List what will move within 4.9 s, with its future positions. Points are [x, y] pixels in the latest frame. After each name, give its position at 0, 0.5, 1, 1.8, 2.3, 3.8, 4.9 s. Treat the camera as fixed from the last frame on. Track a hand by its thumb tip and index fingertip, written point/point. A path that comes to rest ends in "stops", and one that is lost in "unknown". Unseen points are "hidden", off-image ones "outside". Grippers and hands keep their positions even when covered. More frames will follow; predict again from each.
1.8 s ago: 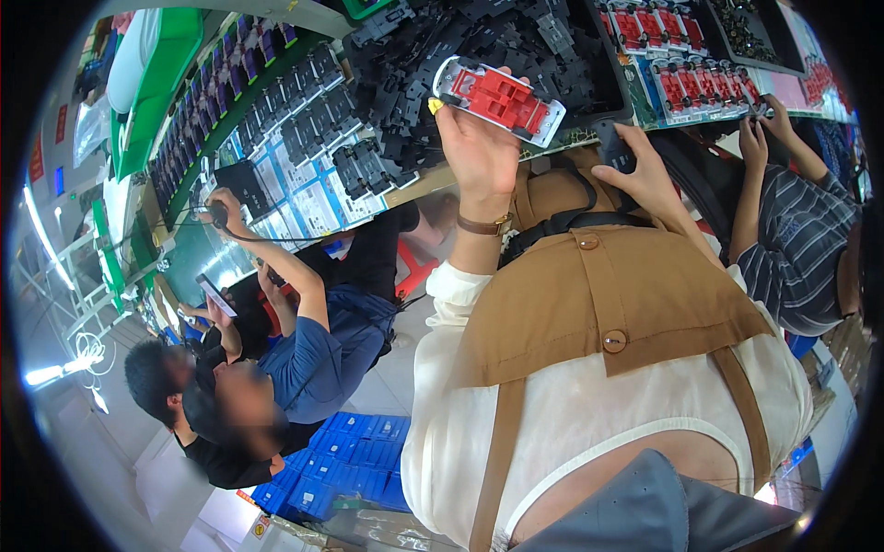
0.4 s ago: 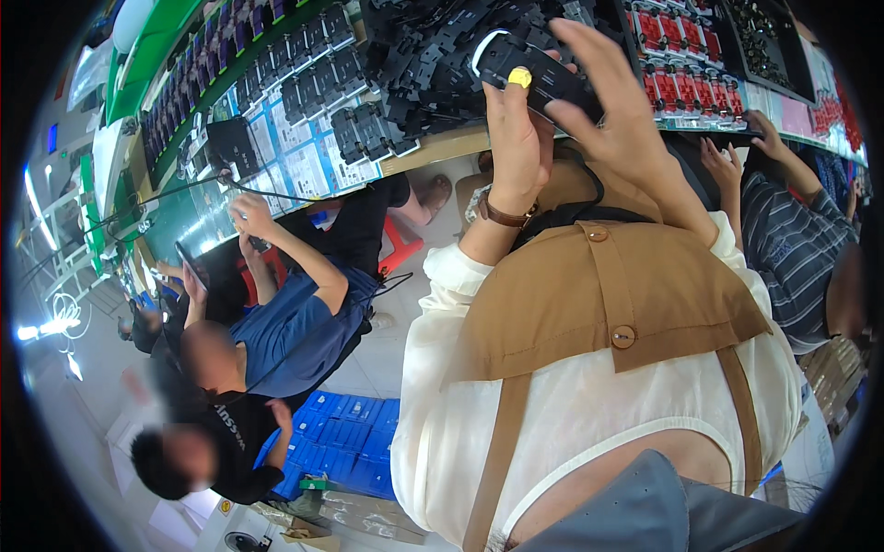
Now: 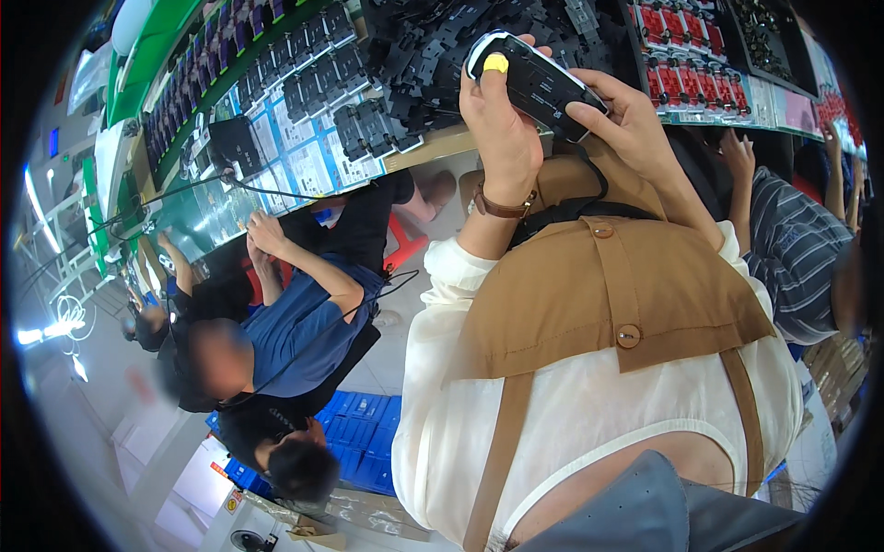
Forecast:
white toy car body with red interior: [535, 88] [532, 90] [436, 79] [282, 116] hidden hidden hidden
black plastic chassis plate: [537, 88] [534, 90] [438, 78] [282, 116] hidden hidden hidden
white toy car body with red interior: hidden hidden hidden hidden hidden [501, 89] [566, 108]
left hand: [498, 62]/[504, 42] [479, 72]/[501, 56] [407, 78]/[402, 77] [281, 114]/[279, 104] [269, 85]/[264, 84] [435, 92]/[487, 57] [493, 78]/[568, 64]
right hand: [574, 109]/[564, 80] [568, 116]/[561, 94] [507, 92]/[503, 62] [651, 112]/[637, 105] [659, 117]/[652, 123] outside [639, 157]/[636, 154]

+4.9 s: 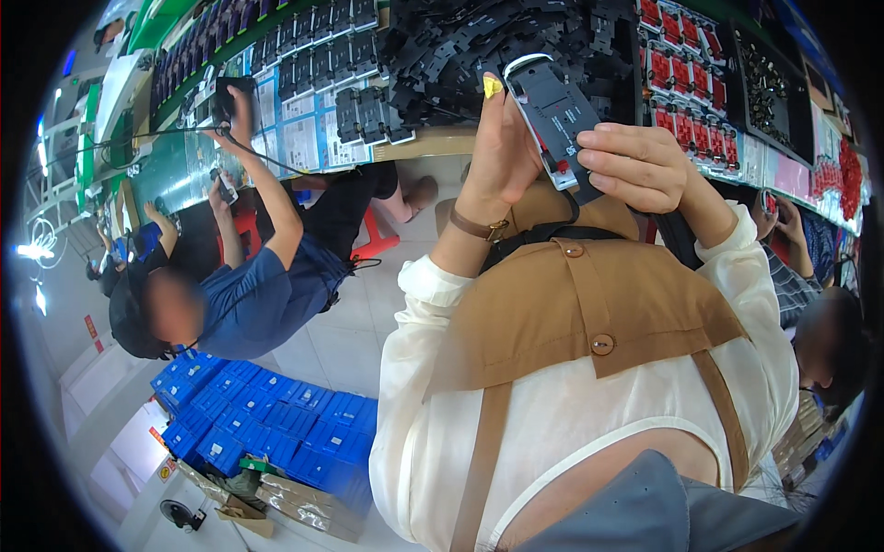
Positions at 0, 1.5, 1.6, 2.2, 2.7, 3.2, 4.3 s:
white toy car body with red interior: [546, 121] [528, 119] [526, 119] [493, 93] [265, 99] [271, 108] hidden
black plastic chassis plate: [559, 124] [529, 120] [528, 121] [494, 95] [265, 99] [271, 108] hidden
white toy car body with red interior: [663, 121] [663, 121] [663, 121] [663, 121] [663, 121] hidden [595, 95]
left hand: [484, 83]/[556, 83] [506, 108]/[508, 84] [505, 109]/[507, 84] [473, 103]/[471, 83] [262, 105]/[253, 101] [271, 103]/[269, 93] [527, 75]/[568, 65]
right hand: [605, 173]/[601, 168] [565, 151]/[553, 128] [566, 151]/[553, 127] [529, 127]/[524, 102] [560, 105]/[554, 88] [625, 149]/[622, 141] [633, 126]/[624, 127]

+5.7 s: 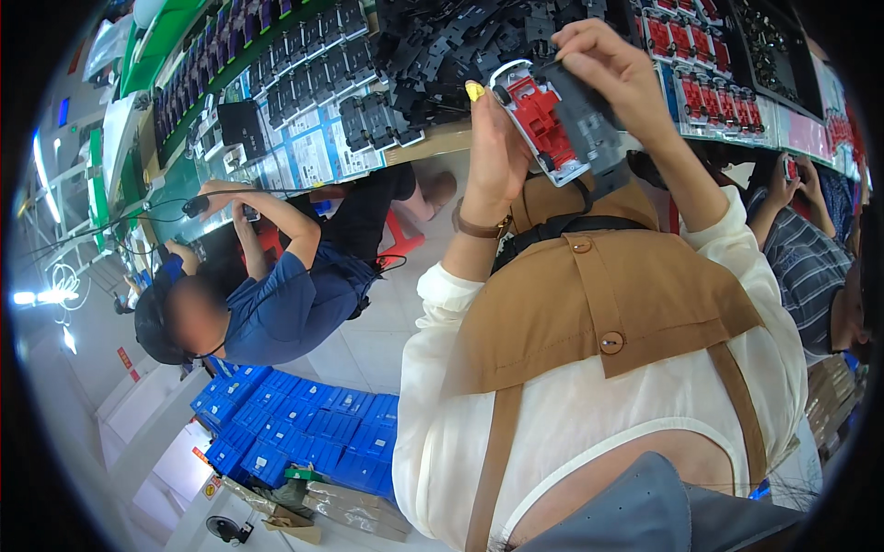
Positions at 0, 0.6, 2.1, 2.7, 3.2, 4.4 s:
white toy car body with red interior: [541, 121] [542, 120] [514, 104] [505, 96] [523, 93] [337, 142]
black plastic chassis plate: [586, 121] [550, 126] [521, 105] [509, 96] [525, 93] [337, 142]
left hand: [473, 88]/[523, 73] [531, 104]/[522, 79] [484, 98]/[485, 79] [473, 92]/[478, 67] [506, 91]/[485, 60] [330, 141]/[323, 135]
right hand: [573, 62]/[566, 60] [556, 75]/[550, 51] [570, 158]/[586, 128] [566, 145]/[575, 116] [569, 115]/[560, 92] [569, 91]/[561, 78]

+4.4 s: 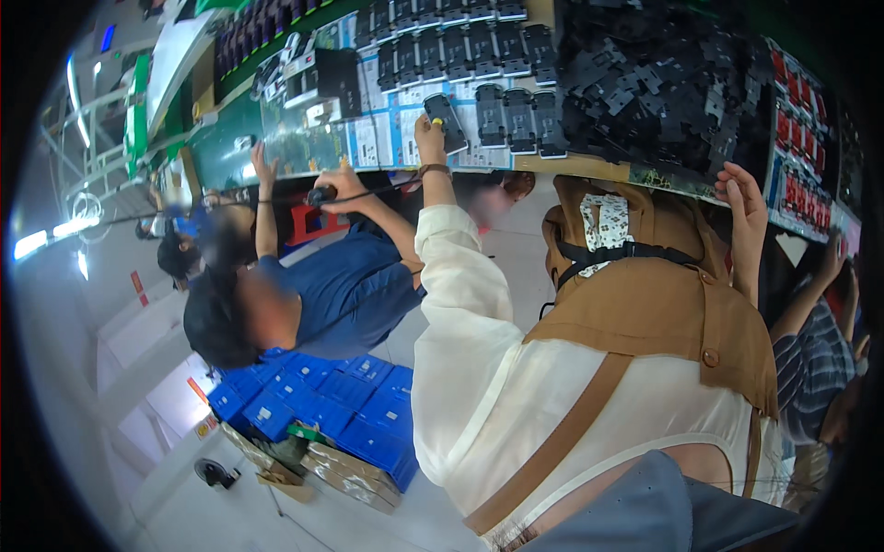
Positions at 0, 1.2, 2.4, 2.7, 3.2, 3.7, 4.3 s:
white toy car body with red interior: [445, 123] [497, 119] stops
black plastic chassis plate: [445, 123] [497, 119] stops
white toy car body with red interior: hidden [772, 182] [691, 173] [693, 182] [688, 185] [705, 223] [698, 208]
black plastic chassis plate: hidden hidden [724, 92] [750, 161] [744, 233] [690, 183] [678, 174]
left hand: [437, 121]/[428, 112] [724, 154]/[738, 145] [613, 133]/[652, 117] [617, 137]/[660, 121] [613, 141]/[654, 120] [639, 175]/[677, 147] [673, 173]/[664, 137]
right hand: [731, 184]/[725, 165] [765, 206]/[755, 206] [737, 82]/[733, 75] [757, 135]/[746, 124] [743, 261]/[739, 217] [699, 207]/[717, 175] [705, 204]/[717, 163]

